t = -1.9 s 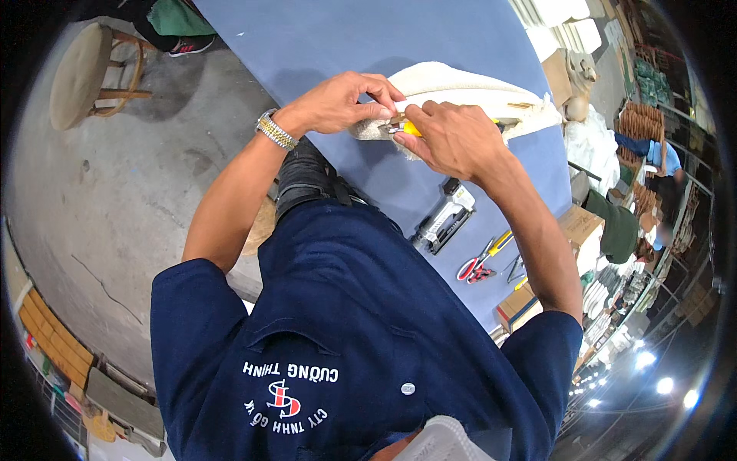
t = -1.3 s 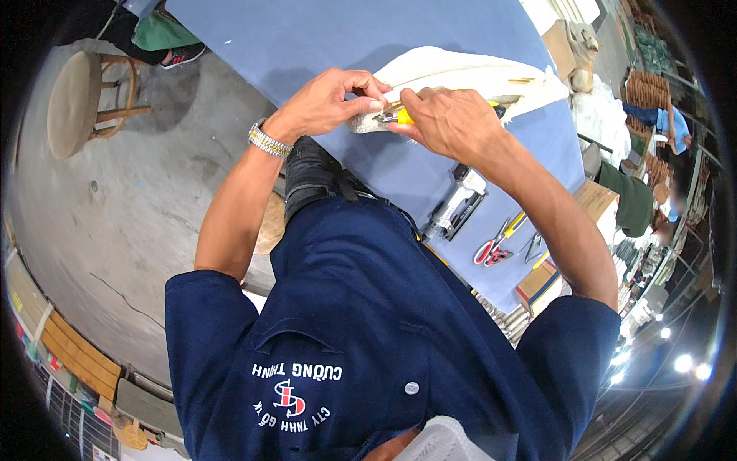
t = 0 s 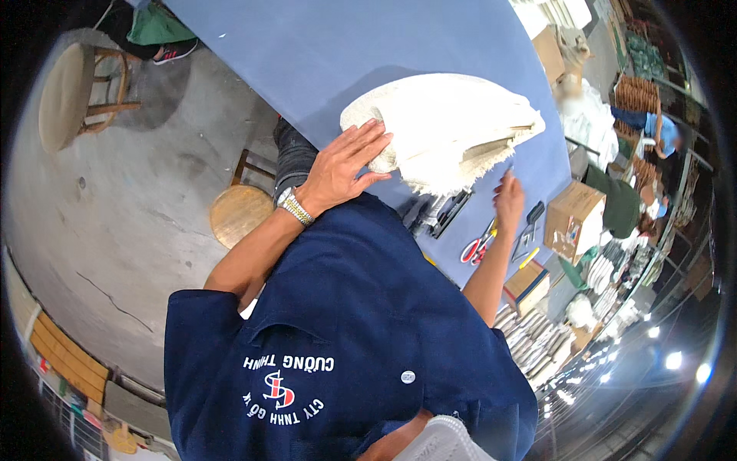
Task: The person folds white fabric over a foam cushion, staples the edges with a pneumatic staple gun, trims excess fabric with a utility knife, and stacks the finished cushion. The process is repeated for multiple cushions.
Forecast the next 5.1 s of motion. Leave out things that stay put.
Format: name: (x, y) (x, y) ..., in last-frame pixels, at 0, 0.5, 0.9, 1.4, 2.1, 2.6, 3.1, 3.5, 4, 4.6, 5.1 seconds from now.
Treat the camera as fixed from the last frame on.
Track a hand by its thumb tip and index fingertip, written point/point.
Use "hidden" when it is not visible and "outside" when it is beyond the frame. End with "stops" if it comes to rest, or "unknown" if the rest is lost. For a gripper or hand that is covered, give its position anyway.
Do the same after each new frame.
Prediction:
white fabric-covered cushion: (443, 127) (447, 114) (446, 105) (455, 97) (443, 94) (446, 91) (447, 84) (441, 89) (445, 94) (447, 106) (443, 107)
yellow utility knife: (448, 165) (467, 200) (476, 218) stops
silver pneumatic staple gun: (438, 212) (438, 212) (438, 212) (438, 212) (438, 212) (438, 212) (438, 212) (438, 212) (438, 212) (486, 188) (430, 153)
left hand: (385, 176)/(390, 134) (389, 150)/(385, 106) (387, 146)/(380, 101) (371, 126)/(375, 83) (380, 136)/(376, 93) (374, 132)/(384, 98) (364, 129)/(371, 92) (385, 124)/(353, 85) (378, 117)/(351, 75) (386, 141)/(364, 94) (379, 147)/(365, 94)
right hand: (507, 173)/(498, 184) (459, 144)/(468, 140) (387, 134)/(399, 126) (386, 131)/(390, 126) (406, 113)/(406, 127) (408, 106)/(402, 123) (394, 105)/(388, 119) (392, 121)/(384, 129) (458, 185)/(466, 182) (457, 213)/(469, 203) (404, 204)/(414, 176)

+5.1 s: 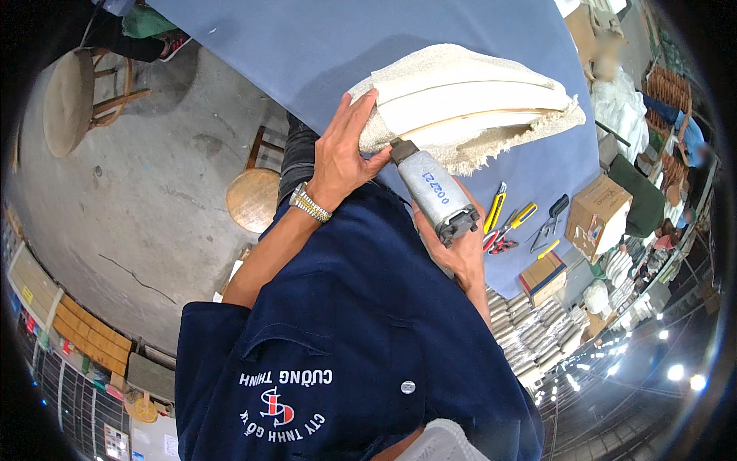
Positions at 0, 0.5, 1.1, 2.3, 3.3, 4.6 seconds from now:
white fabric-covered cushion: (463, 106) (461, 106) (471, 97) (464, 93) (439, 61) (487, 106)
yellow utility knife: (495, 210) (495, 210) (495, 210) (495, 210) (495, 210) (556, 101)
silver pneumatic staple gun: (435, 192) (416, 182) (410, 186) (457, 191) stops
left hand: (391, 146)/(374, 92) (376, 155)/(383, 98) (371, 128)/(387, 82) (327, 76)/(397, 27) (443, 53)/(430, 49) (541, 40)/(534, 33)
right hand: (414, 214)/(427, 184) (403, 210)/(411, 173) (389, 195)/(402, 170) (481, 172)/(529, 163) (397, 118)/(449, 94) (554, 73)/(553, 81)

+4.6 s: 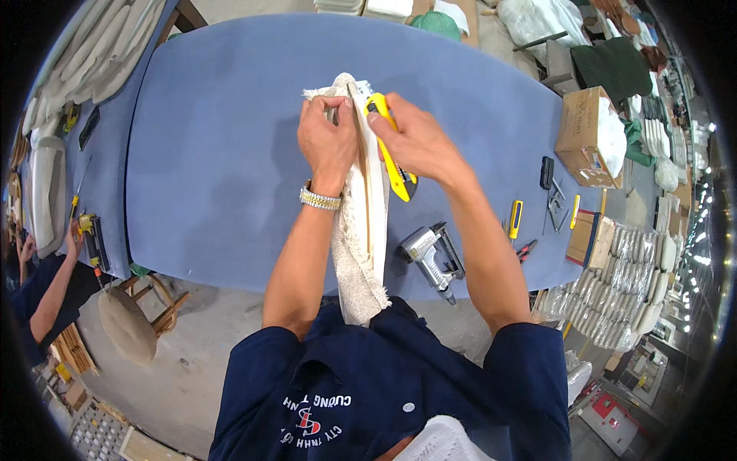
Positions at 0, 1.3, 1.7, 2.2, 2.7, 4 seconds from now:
white fabric-covered cushion: (360, 205) (361, 200) (353, 196) (339, 210) (298, 175) (267, 245)
yellow utility knife: (390, 152) (390, 165) (423, 182) (415, 184) stops
left hand: (348, 101)/(340, 101) (344, 100)/(339, 104) (330, 120)/(333, 121) (322, 106)/(326, 98) (318, 46)/(315, 50) (238, 298)/(231, 275)
right hand: (376, 121)/(390, 121) (362, 134)/(378, 127) (415, 163)/(422, 153) (366, 127)/(362, 135) (449, 322)/(450, 319) (328, 275)/(330, 279)

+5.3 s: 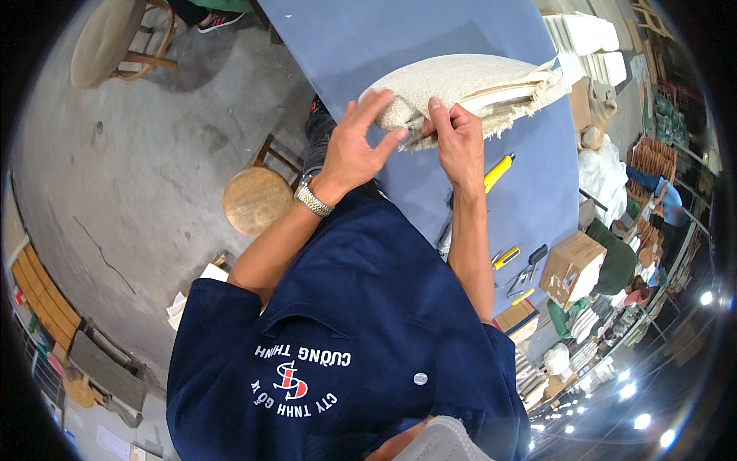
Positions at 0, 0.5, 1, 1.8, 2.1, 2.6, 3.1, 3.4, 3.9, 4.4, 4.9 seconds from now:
white fabric-covered cushion: (470, 95) (465, 91) (471, 91) (480, 86) (479, 87) (476, 87) (476, 82) (476, 81) (475, 96) stops
silver pneumatic staple gun: (446, 236) (446, 236) (446, 236) (446, 236) (446, 236) (446, 236) (446, 236) (446, 236) (446, 236) (462, 219) (453, 161)
left hand: (401, 127)/(381, 89) (404, 134)/(396, 92) (407, 128)/(403, 93) (407, 132)/(412, 107) (401, 126)/(396, 91) (406, 127)/(410, 89) (394, 119)/(398, 89) (400, 109)/(380, 73) (403, 118)/(394, 78) (411, 120)/(407, 79) (404, 122)/(407, 81)
right hand: (432, 100)/(426, 129) (413, 105)/(421, 136) (431, 104)/(431, 130) (430, 85)/(425, 115) (420, 92)/(422, 124) (425, 111)/(432, 136) (408, 108)/(402, 111) (407, 109)/(397, 107) (449, 163)/(450, 160) (453, 220)/(480, 211) (427, 177)/(444, 135)

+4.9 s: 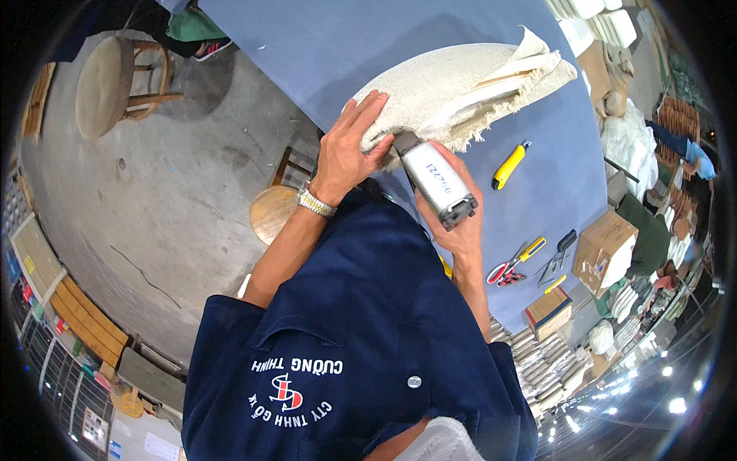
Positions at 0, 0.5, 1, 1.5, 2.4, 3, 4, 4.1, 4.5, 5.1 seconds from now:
white fabric-covered cushion: (461, 92) (459, 90) (459, 97) (455, 96) (423, 87) (432, 90) (447, 164) (452, 158) (466, 157) (469, 159)
silver pneumatic staple gun: (435, 181) (423, 177) (414, 181) (461, 208) (494, 236) stops
left hand: (392, 136)/(385, 94) (383, 139)/(383, 94) (374, 154)/(383, 98) (376, 138)/(374, 92) (319, 127)/(352, 99) (315, 125)/(347, 94) (388, 196)/(432, 143) (431, 188)/(480, 156) (448, 168)/(501, 166) (445, 172)/(496, 172)
right hand: (420, 193)/(432, 146) (409, 190)/(417, 141) (400, 188)/(408, 145) (441, 213)/(460, 179) (523, 167)/(533, 163) (478, 136)/(473, 138) (479, 189)/(463, 194) (482, 188)/(467, 194) (494, 184)/(481, 188) (488, 185)/(471, 187)

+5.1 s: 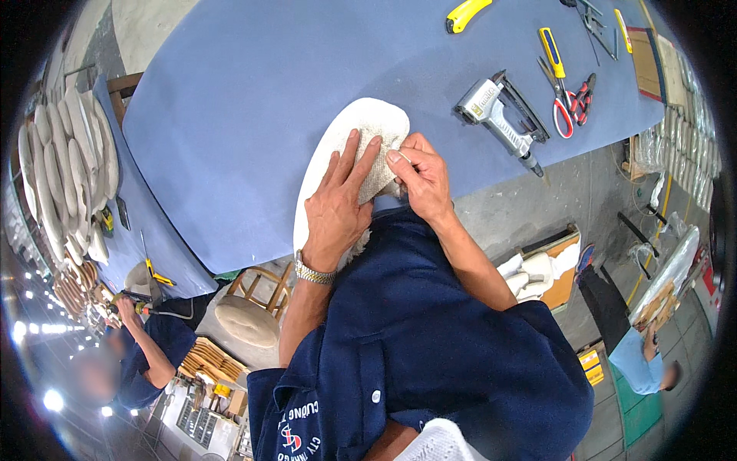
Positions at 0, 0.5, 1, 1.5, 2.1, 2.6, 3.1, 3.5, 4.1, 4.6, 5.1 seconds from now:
white fabric-covered cushion: (348, 179) (350, 194) (346, 199) (352, 204) (357, 201) (351, 187) (349, 180) (350, 188) (350, 188) (349, 194) (351, 186)
silver pneumatic staple gun: (502, 116) (502, 116) (502, 116) (502, 116) (462, 161) (428, 180) (424, 182) (419, 181) (423, 181) (420, 180) (419, 188)
left hand: (359, 202)/(375, 139) (366, 183)/(362, 122) (373, 146)/(349, 99) (376, 149)/(354, 102) (378, 149)/(366, 101) (367, 160)/(364, 101) (375, 165)/(364, 102) (367, 162)/(355, 100) (380, 172)/(362, 101) (366, 177)/(344, 119) (370, 180)/(345, 124)
right hand: (388, 155)/(391, 170) (378, 141)/(373, 157) (378, 144)/(369, 158) (452, 132)/(459, 115) (448, 180)/(451, 129) (418, 196)/(413, 139) (410, 187)/(406, 142) (409, 197)/(405, 142) (409, 195)/(405, 147) (409, 194)/(405, 148) (405, 202)/(402, 155)

